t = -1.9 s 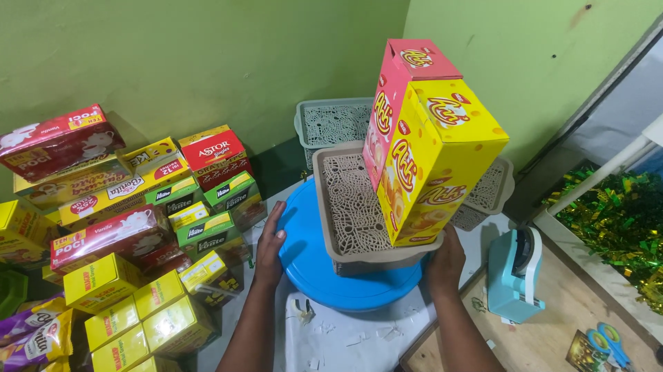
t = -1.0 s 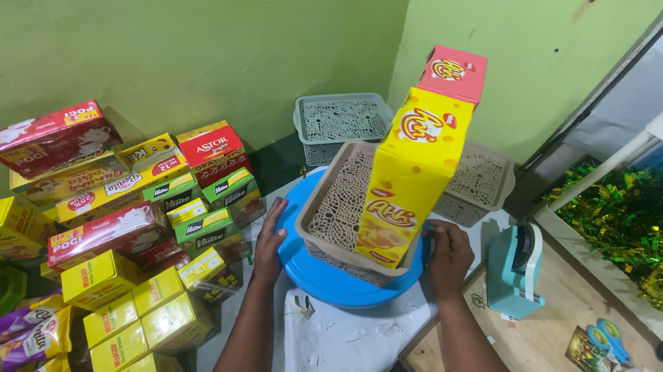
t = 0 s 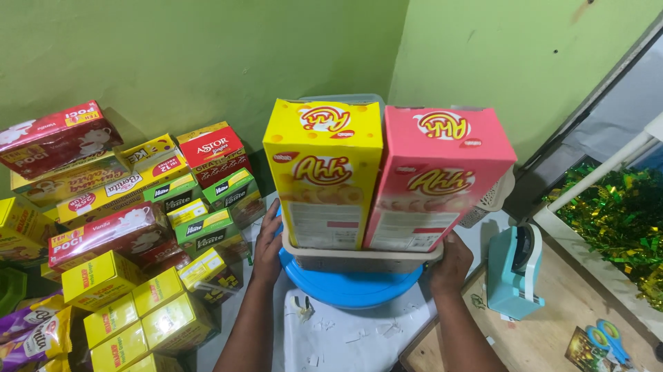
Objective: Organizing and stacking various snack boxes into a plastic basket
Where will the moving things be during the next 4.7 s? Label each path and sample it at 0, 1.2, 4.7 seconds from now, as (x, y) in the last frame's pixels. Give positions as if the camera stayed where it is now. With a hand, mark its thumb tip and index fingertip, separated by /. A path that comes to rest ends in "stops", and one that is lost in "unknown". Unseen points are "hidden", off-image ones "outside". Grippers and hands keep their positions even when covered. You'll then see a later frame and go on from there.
beige lidded plastic basket: (360, 248) (340, 208) hidden
pink Ahh snack box: (433, 181) (291, 151) hidden
yellow Ahh snack box: (324, 174) (343, 99) hidden
left hand: (284, 232)/(289, 210) (268, 229)/(273, 202) unknown
right hand: (450, 235)/(433, 246) (441, 234)/(427, 221) unknown

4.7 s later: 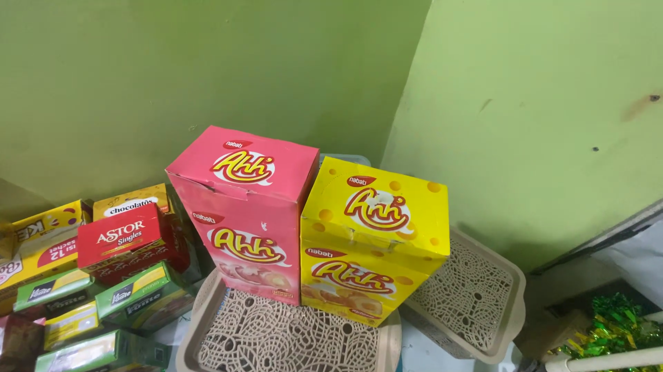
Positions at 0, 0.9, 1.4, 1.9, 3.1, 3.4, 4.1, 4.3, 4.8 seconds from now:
blue round turntable: hidden (299, 329) (331, 247) (331, 253) (331, 258) (332, 257) (332, 264) stops
beige lidded plastic basket: hidden (301, 278) (330, 216) (335, 221) (339, 220) (327, 232) (328, 264) (320, 265) (335, 258)
pink Ahh snack box: hidden (273, 175) (317, 126) (332, 133) (389, 117) (411, 136) (388, 207) (365, 211) (328, 212)
yellow Ahh snack box: hidden (362, 189) (379, 140) (386, 161) (392, 193) (364, 205) (292, 193) (278, 180) (268, 151)

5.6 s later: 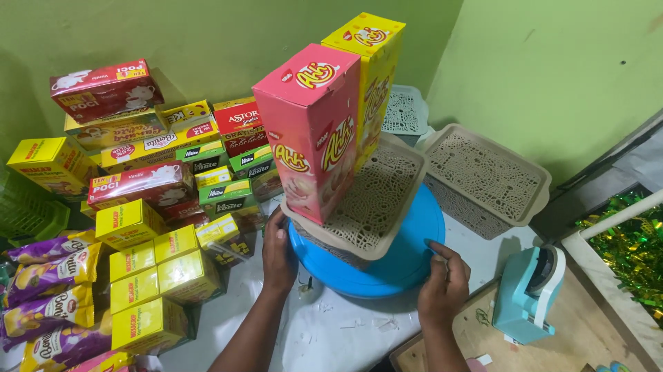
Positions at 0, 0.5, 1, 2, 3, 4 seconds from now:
beige lidded plastic basket: (360, 202) (365, 197) (369, 198) (373, 201) stops
pink Ahh snack box: (313, 136) (326, 115) (334, 104) (360, 94) stops
yellow Ahh snack box: (370, 83) (396, 92) (411, 98) (436, 111) stops
green La Fonte box: (230, 203) (230, 203) (234, 201) (263, 147) (334, 143) (332, 150)
left hand: (281, 232)/(286, 208) (264, 236)/(249, 202) (242, 210)/(236, 174) (263, 138)/(248, 93) (323, 169)/(308, 135) (300, 220)/(280, 190)
right hand: (440, 260)/(433, 244) (436, 259)/(433, 246) (433, 260)/(429, 247) (426, 261)/(419, 256) stops

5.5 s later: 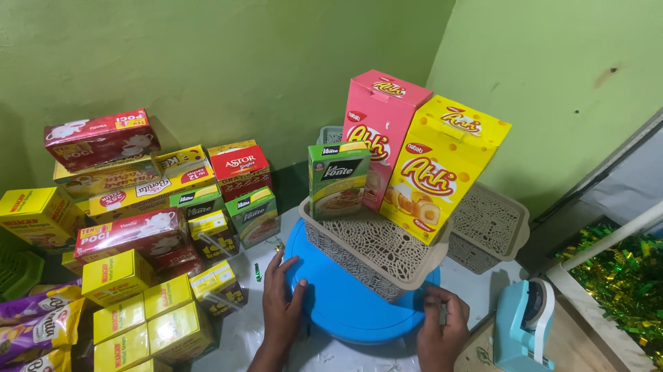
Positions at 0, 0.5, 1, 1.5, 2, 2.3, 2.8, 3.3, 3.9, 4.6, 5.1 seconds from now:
beige lidded plastic basket: (373, 243) (369, 243) (363, 237) (357, 240) (353, 245) stops
pink Ahh snack box: (377, 139) (367, 138) (325, 162) (317, 176) (326, 200) stops
yellow Ahh snack box: (440, 170) (432, 162) (392, 142) (379, 126) (352, 116) (346, 115) stops
green La Fonte box: (339, 182) (333, 187) (343, 224) (363, 237) (389, 244) (396, 244) stops
left hand: (301, 280)/(294, 257) (298, 278)/(292, 256) (296, 280)/(292, 256) (290, 281)/(282, 264) (293, 287)/(280, 254) (314, 298)/(301, 259) (317, 295)/(309, 262) (317, 296)/(309, 262) stops
right hand: (432, 299)/(429, 292) (432, 295)/(437, 277) (433, 296)/(435, 278) (411, 270)/(422, 223) (391, 297)/(406, 244) (401, 289)/(406, 257) (402, 283)/(404, 258) (403, 282)/(401, 254) (398, 289)/(403, 257) (401, 286)/(403, 256) (394, 303)/(402, 248)

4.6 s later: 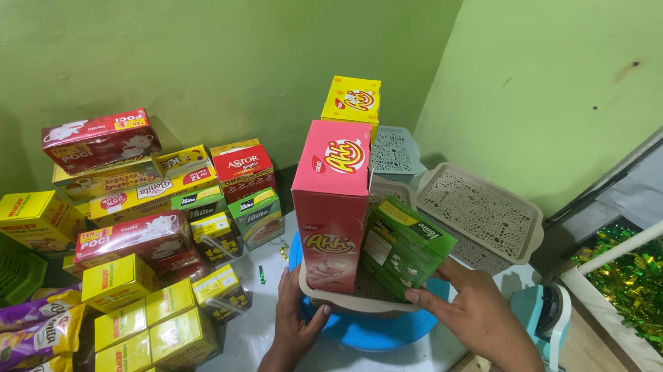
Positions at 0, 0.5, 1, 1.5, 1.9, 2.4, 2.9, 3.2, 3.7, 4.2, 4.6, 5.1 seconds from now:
beige lidded plastic basket: (363, 249) (363, 249) (360, 248) (365, 240) (373, 237) (378, 245) (393, 243) (390, 241) (378, 251) (389, 269) (366, 278) (365, 249)
pink Ahh snack box: (334, 206) (334, 206) (327, 203) (320, 174) (337, 158) (373, 139) (425, 140) (465, 128) (490, 148) (485, 215) (406, 235) (325, 202)
yellow Ahh snack box: (353, 112) (353, 112) (355, 112) (390, 132) (406, 144) (447, 166) (469, 200) (460, 220) (426, 228) (377, 221) (326, 177) (355, 115)
green La Fonte box: (404, 247) (404, 248) (398, 248) (361, 239) (335, 220) (337, 189) (363, 168) (387, 168) (404, 157) (441, 175) (473, 191) (398, 247)
left hand: (328, 302)/(314, 264) (328, 303)/(316, 264) (322, 302)/(311, 263) (313, 295)/(284, 252) (314, 294)/(285, 252) (314, 294)/(284, 251) (315, 296)/(289, 252) (316, 296)/(291, 253) (317, 295)/(292, 254) (312, 295)/(291, 255) (308, 294)/(280, 254) (302, 289)/(282, 253)
right hand: (411, 292)/(413, 259) (404, 310)/(412, 252) (401, 315)/(407, 246) (399, 318)/(401, 251) (401, 312)/(408, 257) (416, 311)/(414, 257) outside/(400, 299) (446, 358)/(459, 346) (441, 322)/(461, 319) (420, 367)/(427, 355) outside/(437, 361) (429, 363)/(434, 353)

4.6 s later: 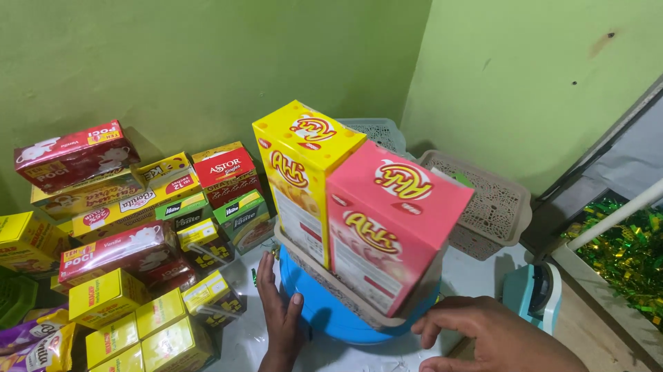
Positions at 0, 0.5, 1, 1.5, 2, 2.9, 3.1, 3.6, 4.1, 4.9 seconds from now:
beige lidded plastic basket: (352, 274) (349, 245) (350, 240) (353, 236) (345, 242) (349, 244) (349, 244) (349, 244) (348, 242) (360, 236)
pink Ahh snack box: (388, 227) (305, 201) (299, 178) (302, 169) (299, 188) (313, 205) (313, 205) (313, 205) (303, 200) (323, 141)
yellow Ahh snack box: (302, 176) (326, 110) (362, 122) (370, 129) (343, 116) (322, 110) (322, 110) (322, 110) (323, 106) (400, 141)
green La Fonte box: (454, 178) (384, 239) (354, 236) (344, 231) (370, 240) (393, 239) (392, 239) (389, 241) (387, 241) (315, 209)
left hand: (298, 294)/(269, 256) (292, 289)/(271, 255) (300, 289)/(275, 255) (295, 287)/(272, 255) (290, 290)/(274, 259) (292, 285)/(300, 267) (291, 285)/(299, 268) (291, 285)/(298, 266) (291, 290)/(293, 264) (278, 287)/(279, 264)
right hand: (423, 367)/(428, 350) (419, 353)/(424, 343) (402, 336)/(397, 298) (389, 331)/(388, 296) (387, 302)/(398, 239) (399, 284)/(399, 264) (398, 284)/(396, 263) (397, 292)/(407, 280) (400, 305)/(393, 253) (401, 314)/(396, 264)

